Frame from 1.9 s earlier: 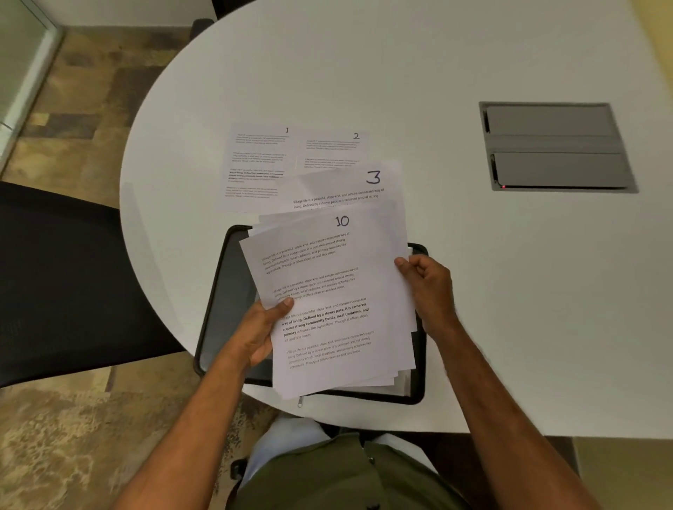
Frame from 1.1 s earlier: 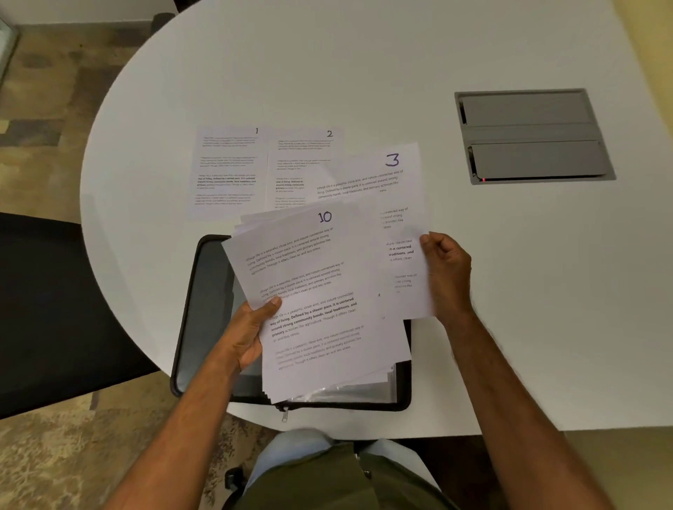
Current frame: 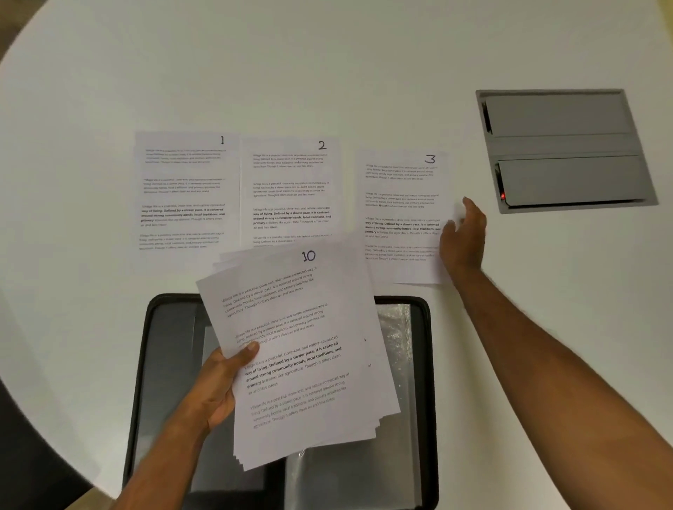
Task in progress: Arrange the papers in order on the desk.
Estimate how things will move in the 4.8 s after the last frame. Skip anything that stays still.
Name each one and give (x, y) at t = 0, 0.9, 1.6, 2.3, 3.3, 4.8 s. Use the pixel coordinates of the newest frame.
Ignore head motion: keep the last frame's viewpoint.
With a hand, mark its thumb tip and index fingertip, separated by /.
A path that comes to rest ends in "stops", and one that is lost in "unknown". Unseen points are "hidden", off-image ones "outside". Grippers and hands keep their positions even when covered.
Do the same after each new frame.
stack of printed sheets topped by number 10: (296, 347) (295, 345) (336, 377) (440, 388) (444, 330) (435, 456)
printed sheet numbered 3: (403, 216) (400, 201) stops
printed sheet numbered 4: hidden hidden (440, 358) (598, 311) (520, 204) (555, 236)
left hand: (259, 353)/(264, 337) (262, 352)/(264, 336) (305, 404)/(305, 372) (420, 414)/(406, 384) (427, 345)/(414, 328) (413, 502)/(382, 444)
right hand: (450, 225)/(461, 204) (381, 256)/(383, 246) (453, 344)/(445, 345) (603, 306)/(594, 300) (539, 210)/(537, 210) (566, 461)/(556, 444)

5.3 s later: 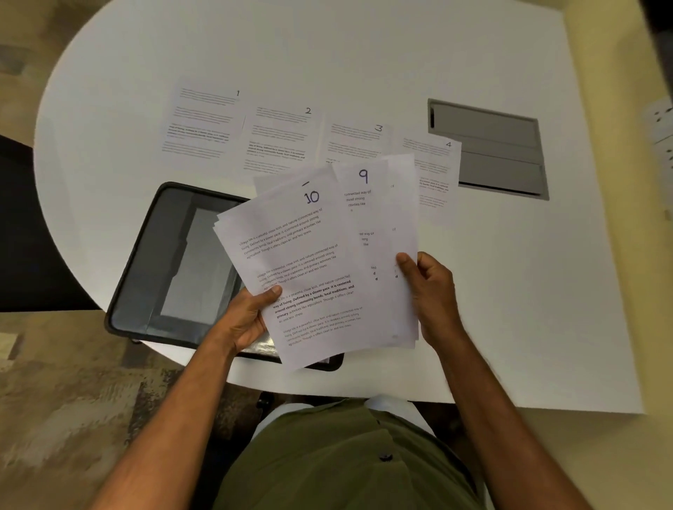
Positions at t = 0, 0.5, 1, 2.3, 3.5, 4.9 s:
stack of printed sheets topped by number 10: (310, 263) (330, 247) (379, 238) (411, 273) (414, 273) (436, 260)
left hand: (282, 295)/(285, 276) (300, 278)/(303, 260) (346, 269)/(347, 252) (382, 275)/(378, 261) (378, 274)/(379, 262) (397, 265)/(394, 250)
right hand: (399, 256)/(400, 274) (417, 244)/(417, 238) (468, 224)/(465, 216) (468, 253)/(466, 240) (460, 255)/(474, 236) (502, 240)/(507, 232)

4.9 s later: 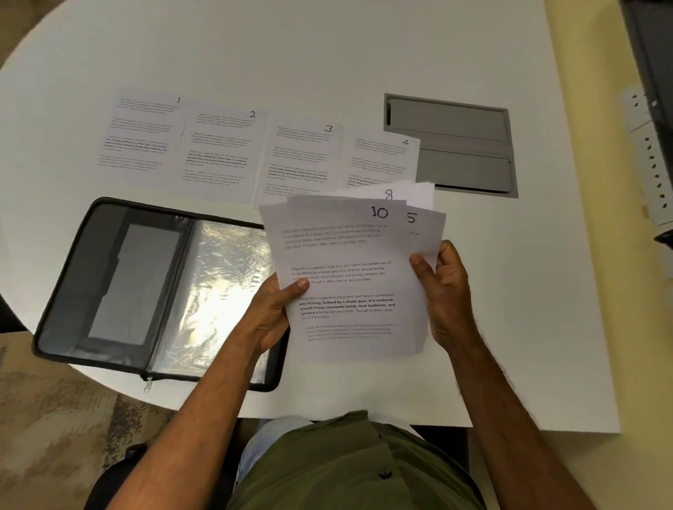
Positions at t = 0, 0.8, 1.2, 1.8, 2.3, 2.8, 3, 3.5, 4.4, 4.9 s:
stack of printed sheets topped by number 10: (347, 279) (361, 262) (365, 228) (360, 225) (370, 233) (375, 252) (366, 259) (362, 270) (361, 256) (379, 236)
printed sheet numbered 5: (412, 263) (453, 227) (453, 181) (468, 175) (484, 159) (518, 163) stops
printed sheet numbered 6: hidden hidden hidden hidden hidden hidden hidden (440, 241) (451, 239) (471, 220)
left hand: (308, 284)/(311, 267) (335, 257)/(337, 247) (340, 229)/(341, 219) (336, 226)/(336, 217) (346, 232)/(345, 226) (340, 256)/(340, 246) (330, 267)/(331, 256) (326, 276)/(329, 264) (337, 258)/(332, 245) (355, 239)/(352, 230)
right hand: (414, 257)/(418, 247) (451, 236)/(453, 234) (468, 216)/(475, 210) (495, 216)/(489, 208) (456, 218)/(454, 218) (425, 245)/(425, 241) (429, 246)/(425, 242) (424, 252)/(431, 242) (471, 231)/(467, 232) (510, 211)/(504, 228)

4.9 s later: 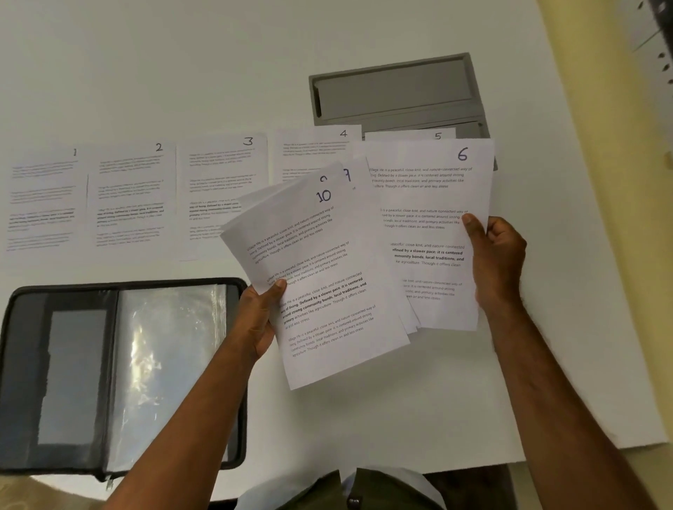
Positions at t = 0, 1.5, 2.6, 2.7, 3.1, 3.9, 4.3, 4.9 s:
stack of printed sheets topped by number 10: (318, 272) (349, 258) (337, 259) (337, 260) (334, 263) (243, 357) (196, 383) (146, 417)
printed sheet numbered 5: (412, 136) (412, 136) (416, 171) (416, 173) (415, 180) stops
printed sheet numbered 6: (423, 233) (502, 193) (510, 175) stops
printed sheet numbered 7: hidden hidden hidden hidden hidden (298, 347) (284, 396) (270, 397)
left hand: (286, 286)/(285, 272) (319, 255)/(321, 247) (307, 256)/(307, 249) (306, 258)/(306, 250) (300, 266)/(301, 259) (198, 376)/(209, 357) (148, 403)/(158, 382) (102, 439)/(114, 414)
right hand: (468, 216)/(468, 236) (478, 201)/(503, 185) (417, 221)/(429, 195) (416, 221)/(428, 196) (415, 220)/(419, 204) (312, 343)/(321, 327) (327, 366)/(336, 356) (310, 384)/(334, 353)

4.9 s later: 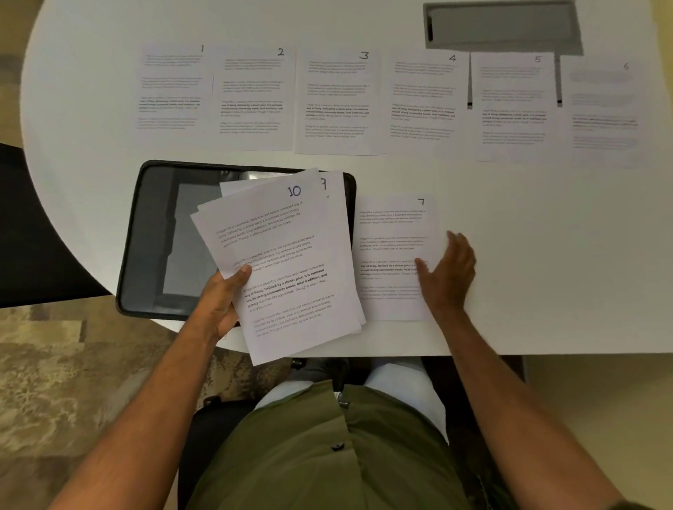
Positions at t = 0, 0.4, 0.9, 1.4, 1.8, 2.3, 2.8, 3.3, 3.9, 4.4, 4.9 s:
stack of printed sheets topped by number 10: (282, 265) (285, 270) (283, 270) (291, 268) (306, 265) (322, 262) (327, 265) (351, 257) (392, 256) (375, 252) (367, 247)
printed sheet numbered 7: (394, 258) (393, 257) (387, 252) (383, 252) (408, 222) stops
printed sheet numbered 8: hidden hidden hidden hidden hidden hidden hidden (419, 251) (461, 247) (468, 243) (477, 249)
left hand: (254, 271)/(252, 261) (253, 276)/(253, 266) (253, 275)/(253, 265) (262, 273)/(263, 264) (276, 269)/(279, 258) (289, 270)/(291, 257) (297, 271)/(298, 258) (325, 261)/(326, 249) (366, 250)/(366, 243) (351, 251)/(348, 244) (342, 246)/(338, 240)
right hand: (414, 265)/(441, 239) (365, 279)/(375, 242) (354, 269)/(367, 235) (367, 251)/(369, 228) (361, 248)/(359, 240) (380, 243)/(385, 220) (382, 251)/(387, 255) (439, 245)/(442, 246) (487, 234)/(483, 230) (521, 235)/(517, 235) (530, 241)/(526, 239)

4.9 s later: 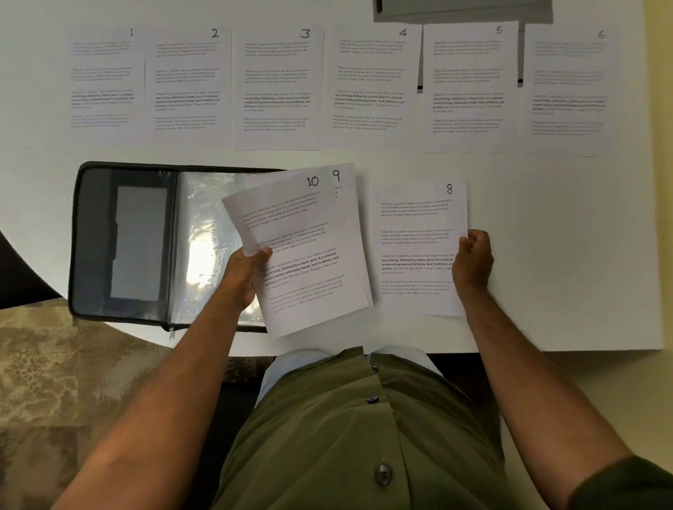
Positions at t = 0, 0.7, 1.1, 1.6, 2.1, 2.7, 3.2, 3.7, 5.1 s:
stack of printed sheets topped by number 10: (301, 251) (302, 255) (297, 259) (289, 271) (268, 280) (262, 284) (261, 289) (262, 291) (304, 278)
printed sheet numbered 7: (338, 227) (338, 227) (338, 227) (338, 227) (339, 256) (333, 253) (331, 251) (331, 249) (325, 197)
printed sheet numbered 8: (419, 248) (416, 256) (415, 258) (410, 258) (403, 258) (405, 250) (403, 244) (401, 250) (404, 250)
left hand: (273, 253)/(271, 244) (273, 258)/(271, 249) (268, 265)/(265, 256) (259, 276)/(259, 264) (238, 279)/(239, 270) (231, 284)/(235, 274) (230, 286)/(233, 277) (231, 287)/(235, 278) (277, 276)/(280, 266)
right hand: (469, 241)/(467, 239) (406, 283)/(430, 249) (403, 283)/(428, 250) (374, 270)/(394, 237) (341, 274)/(360, 236) (347, 270)/(359, 230) (352, 266)/(358, 226) (328, 281)/(351, 239) (359, 272)/(359, 284)

